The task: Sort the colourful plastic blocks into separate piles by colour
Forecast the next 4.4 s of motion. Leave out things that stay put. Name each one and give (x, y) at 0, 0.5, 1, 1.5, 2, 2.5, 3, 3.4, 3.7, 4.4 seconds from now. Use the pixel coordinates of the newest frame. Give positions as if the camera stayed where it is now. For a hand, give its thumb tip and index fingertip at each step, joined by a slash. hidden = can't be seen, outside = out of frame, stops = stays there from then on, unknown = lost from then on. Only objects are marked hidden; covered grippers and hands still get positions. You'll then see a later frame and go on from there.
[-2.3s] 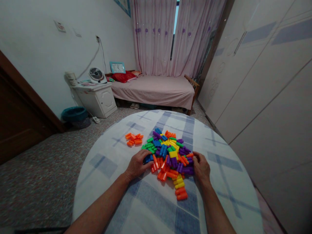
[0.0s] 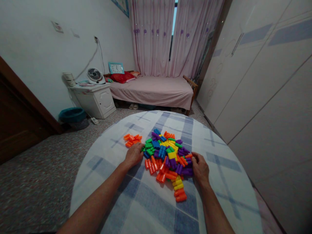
green plastic block: (143, 148) (143, 146) (143, 131) stops
blue plastic block: (157, 132) (157, 132) (157, 132) (157, 132) (159, 131) (159, 130) (148, 131) (128, 155) (129, 154) (132, 154)
left hand: (142, 152)/(145, 147) (143, 150)/(144, 144) (143, 135)/(143, 130) (147, 131)/(148, 128) (161, 134)/(158, 131) (161, 133)/(159, 130) (149, 134)/(148, 130) (130, 159)/(131, 154) (135, 154)/(137, 149) (147, 148)/(149, 145)

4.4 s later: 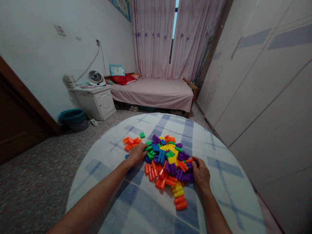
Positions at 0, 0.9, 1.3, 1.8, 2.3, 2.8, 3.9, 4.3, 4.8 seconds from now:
green plastic block: (149, 148) (143, 132) (147, 130) stops
green plastic block: (149, 143) (149, 143) (149, 143) (149, 142) (147, 136) hidden (146, 135) stops
left hand: (146, 152)/(148, 148) (142, 136)/(141, 135) (145, 139)/(146, 136) (148, 145)/(147, 144) (147, 139)/(146, 139) (154, 139)/(156, 140) (143, 134)/(143, 134) (152, 139)/(155, 135) (154, 141)/(155, 138)

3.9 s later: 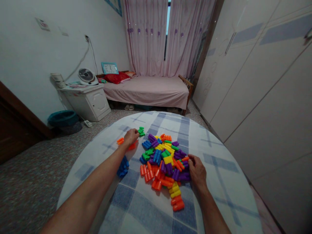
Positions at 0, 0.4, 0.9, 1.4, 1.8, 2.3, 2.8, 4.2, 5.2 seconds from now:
purple plastic block: (152, 138) (152, 138) (152, 138) (153, 132) (157, 126) (164, 131) stops
blue plastic block: (147, 145) (147, 145) (147, 145) (147, 145) (147, 145) (151, 142) (154, 139) (149, 143) (119, 161)
left hand: (138, 134)/(139, 134) (147, 138)/(150, 134) (149, 140)/(151, 137) (151, 132)/(151, 132) (155, 128)/(155, 126) (157, 131)/(159, 130) (156, 145)/(157, 143) (150, 147)/(151, 141) (125, 164)/(123, 155)

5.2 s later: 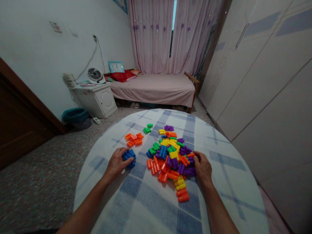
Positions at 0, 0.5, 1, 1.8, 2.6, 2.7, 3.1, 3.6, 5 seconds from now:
blue plastic block: (164, 136) (164, 136) (165, 135) (118, 150) (126, 153) stops
orange plastic block: (168, 134) (168, 134) (168, 134) (168, 134) (168, 134) (168, 134) (169, 134) (141, 124) (136, 132)
left hand: (133, 157)/(131, 149) (143, 143)/(144, 139) (165, 137)/(165, 135) (120, 151)/(120, 147) (152, 138)/(155, 135) (160, 136)/(164, 133) (167, 134)/(169, 134) (140, 126)/(141, 125) (176, 136)/(176, 134)

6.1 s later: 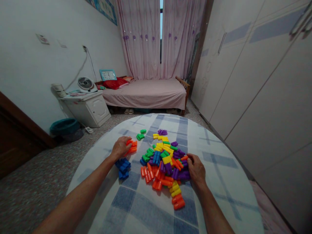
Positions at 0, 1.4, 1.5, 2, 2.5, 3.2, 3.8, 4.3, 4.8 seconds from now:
purple plastic block: (174, 144) (174, 144) (174, 144) (175, 144) (174, 137) (163, 132) stops
left hand: (131, 144)/(132, 140) (156, 145)/(156, 141) (156, 145)/(156, 141) (174, 143)/(173, 140) (174, 139)/(173, 137) (153, 143)/(152, 138) (148, 154)/(151, 152) stops

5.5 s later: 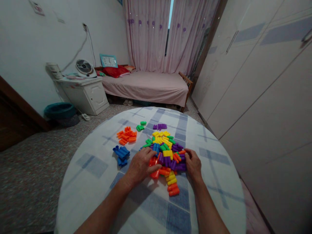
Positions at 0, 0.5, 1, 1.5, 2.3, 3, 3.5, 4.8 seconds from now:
orange plastic block: (165, 172) (165, 172) (173, 182) (124, 131) (125, 134) stops
orange plastic block: (182, 152) (182, 152) (182, 152) (182, 152) (185, 154) (187, 148) (145, 131) (131, 135)
left hand: (160, 166)/(159, 157) (177, 202)/(179, 197) (169, 183)/(176, 180) (126, 133)/(127, 130) (183, 150)/(183, 148) (185, 144)/(185, 143) (144, 128)/(143, 128) (145, 167)/(146, 162)

